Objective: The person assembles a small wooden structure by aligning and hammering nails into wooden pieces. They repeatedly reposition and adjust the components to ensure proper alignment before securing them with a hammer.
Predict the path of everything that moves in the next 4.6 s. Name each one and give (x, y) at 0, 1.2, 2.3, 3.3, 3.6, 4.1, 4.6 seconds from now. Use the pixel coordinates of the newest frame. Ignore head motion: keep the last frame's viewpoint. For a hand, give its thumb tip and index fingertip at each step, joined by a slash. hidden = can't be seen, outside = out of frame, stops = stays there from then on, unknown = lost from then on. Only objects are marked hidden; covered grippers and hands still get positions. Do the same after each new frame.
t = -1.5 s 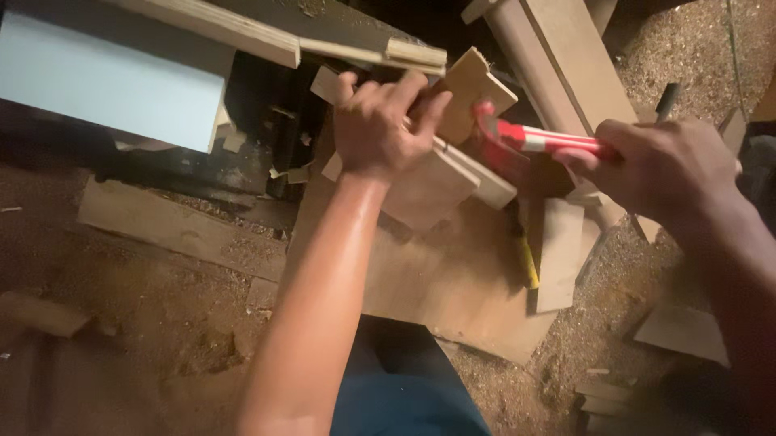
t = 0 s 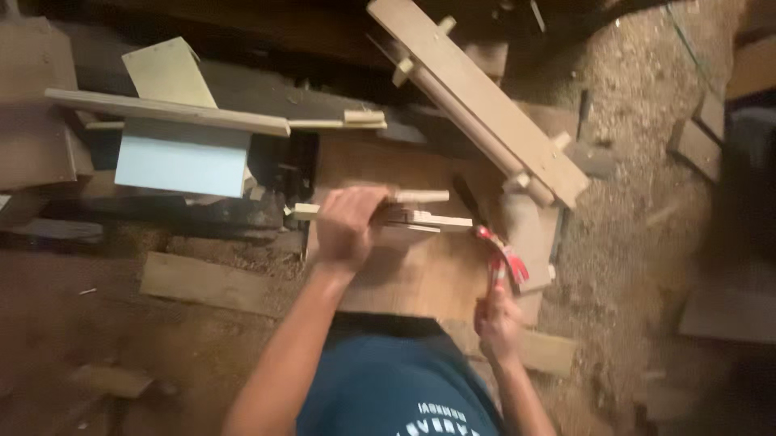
red claw hammer: (500, 269) (483, 263) (472, 263) stops
small assembly of plywood panels nailed to a stick: (394, 218) (393, 263) (291, 295) (345, 262) (349, 244) (347, 232) (354, 216)
long wooden plank assembly with cross pegs: (479, 103) (479, 103) (501, 71) (421, 174) (410, 183) (400, 183) (378, 185)
left hand: (378, 198)/(385, 188) (384, 252)/(394, 246) (266, 263)/(271, 251) (360, 211)/(343, 211) (369, 195)/(351, 184) (338, 178)/(316, 177) (330, 169)/(303, 167)
right hand: (501, 288)/(486, 305) (470, 261)/(463, 271) (516, 131)/(548, 106) (402, 209)/(380, 166) (454, 228)/(484, 203) (427, 210)/(409, 168) (408, 217)/(404, 180)

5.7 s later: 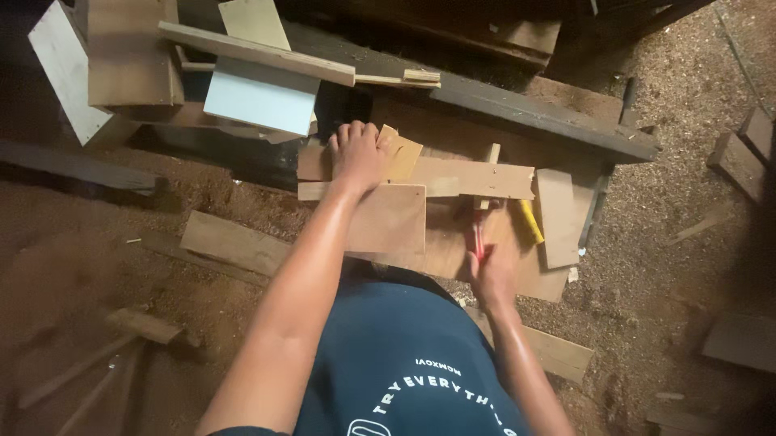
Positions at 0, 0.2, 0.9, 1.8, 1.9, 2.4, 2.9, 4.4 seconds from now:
red claw hammer: (479, 239) (492, 244) (495, 161) (461, 176) (444, 173) (439, 173) (446, 160) (458, 159)
left hand: (390, 140)/(375, 136) (389, 138)/(375, 138) (387, 135)/(378, 148) (401, 147)/(358, 122) (397, 143)/(363, 126) (386, 141)/(372, 152) (384, 144)/(372, 150) (382, 142)/(374, 143)
right hand: (471, 254)/(484, 250) (489, 259)/(499, 259) (493, 163)/(496, 160) (473, 189)/(483, 189) (466, 180)/(465, 197) (464, 172)/(467, 185) (466, 162)/(466, 180) (482, 156)/(481, 181)

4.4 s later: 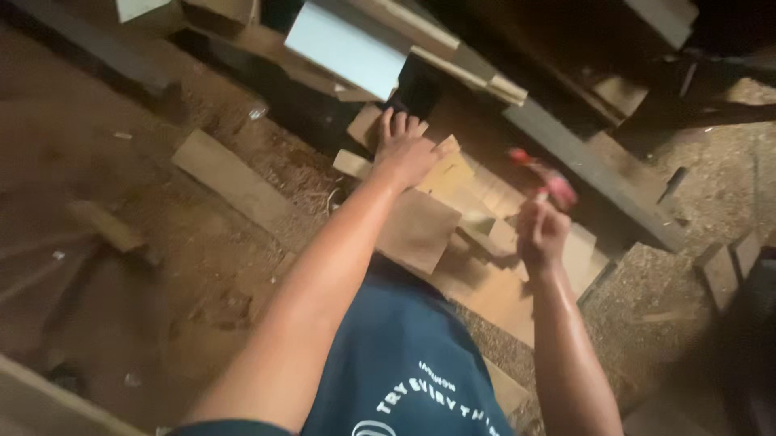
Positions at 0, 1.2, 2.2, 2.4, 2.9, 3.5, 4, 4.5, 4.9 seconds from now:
red claw hammer: (541, 194) (515, 183) (506, 186) (514, 193) (511, 182) (530, 178) (505, 178) (501, 184) (499, 180)
right hand: (535, 197)/(520, 220) (513, 187)/(504, 210) (502, 196)/(500, 212) (505, 191)/(500, 198) (505, 188)/(502, 205) (515, 177)/(508, 204) (501, 185)/(511, 201) (505, 192)/(505, 214) (498, 184)/(495, 189)

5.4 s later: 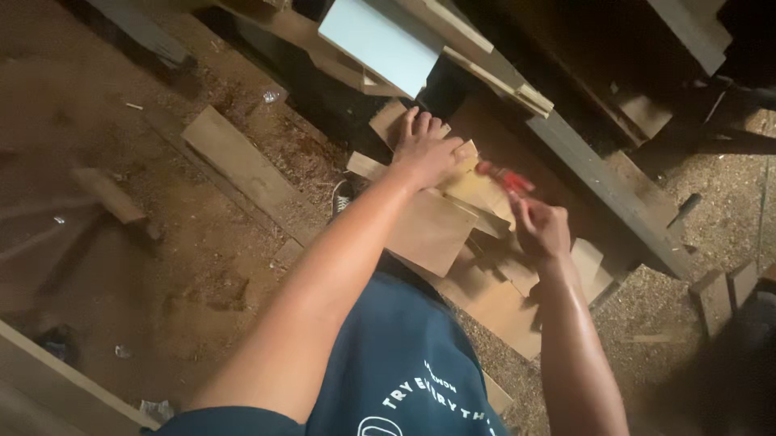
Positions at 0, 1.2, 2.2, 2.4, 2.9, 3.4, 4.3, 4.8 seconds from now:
red claw hammer: (513, 189) (524, 193) (526, 195) (524, 193) (533, 229) (566, 265) stops
small assembly of plywood panels nailed to a stick: (436, 205) (435, 207) (435, 205) (439, 207) (431, 217) (432, 232) (426, 237) (430, 250)
left hand: (461, 152)/(458, 144) (465, 155)/(461, 146) (468, 156)/(462, 149) (467, 156)/(462, 147) (466, 174)/(466, 170) (450, 184)/(455, 190) (454, 191)/(454, 205) (457, 193)/(456, 214)
right hand: (516, 200)/(522, 223) (530, 199)/(527, 226) (528, 196)/(514, 223) (531, 202)/(528, 210) (527, 228)/(544, 238) (480, 224)/(471, 205) (463, 217)/(463, 213) (458, 236)/(460, 232)

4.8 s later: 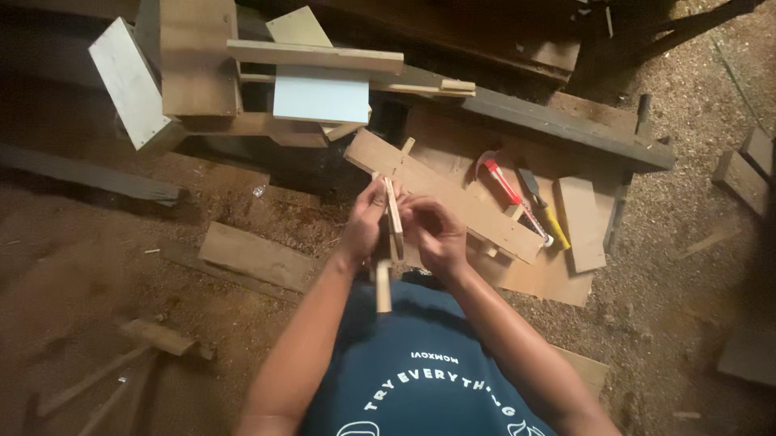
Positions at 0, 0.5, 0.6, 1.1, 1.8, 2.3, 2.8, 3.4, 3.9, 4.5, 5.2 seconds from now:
small assembly of plywood panels nailed to a stick: (388, 237) (350, 239) (340, 235) (379, 240) (398, 239) (419, 207) (435, 197) (438, 197) (433, 210) (432, 204) (436, 179)
left hand: (385, 180)/(395, 198) (333, 193)/(354, 204) (308, 185)/(333, 197) (349, 176)/(371, 192) (362, 173)/(381, 186) (343, 151)/(405, 162) (386, 171)/(383, 170) (410, 181)/(380, 169) (410, 193)/(406, 181) (410, 189)/(389, 172) (383, 167)/(368, 167)
right hand: (403, 214)/(403, 210) (437, 183)/(435, 194) (459, 183)/(458, 188) (474, 176)/(468, 174) (456, 233)/(448, 234) (475, 201)/(456, 194) (488, 194)/(503, 175) (468, 190)/(479, 174) (470, 202)/(464, 190) (466, 184)/(466, 173) (473, 177)/(485, 165)

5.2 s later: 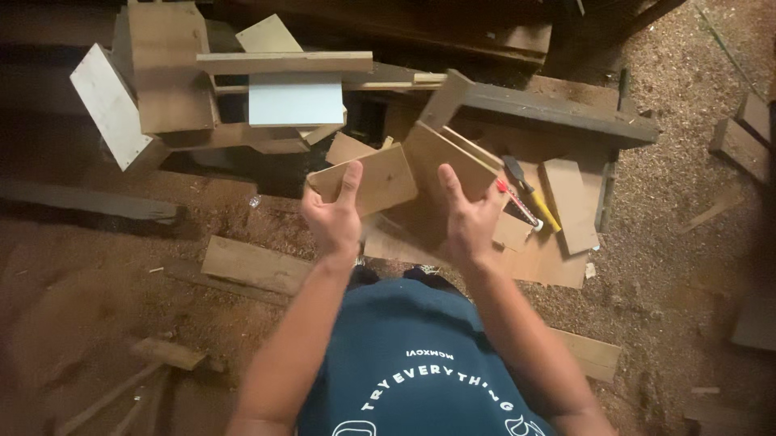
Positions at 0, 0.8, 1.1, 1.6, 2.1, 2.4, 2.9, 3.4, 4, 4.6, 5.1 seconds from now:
small assembly of plywood panels nailed to a stick: (412, 176) (401, 192) (403, 187) (405, 198) (404, 201) (406, 183) (407, 184) (408, 154) (430, 155) (422, 185) (435, 181)
left hand: (357, 168)/(345, 170) (375, 199)/(351, 182) (371, 184)/(347, 175) (349, 179)/(344, 186) (340, 179)/(340, 198) (340, 162)/(333, 180) (353, 165)/(348, 179) (331, 140)/(338, 162) (396, 173)/(372, 156) (375, 214)/(378, 205) (365, 186)/(352, 141)
right hand: (447, 171)/(461, 158) (431, 182)/(440, 167) (434, 177)/(442, 162) (437, 190)/(445, 170) (444, 189)/(440, 177) (439, 175)/(446, 165) (447, 173)/(455, 159) (454, 151)/(450, 146) (473, 160)/(475, 148) (465, 200)/(478, 170) (491, 216)/(506, 216)

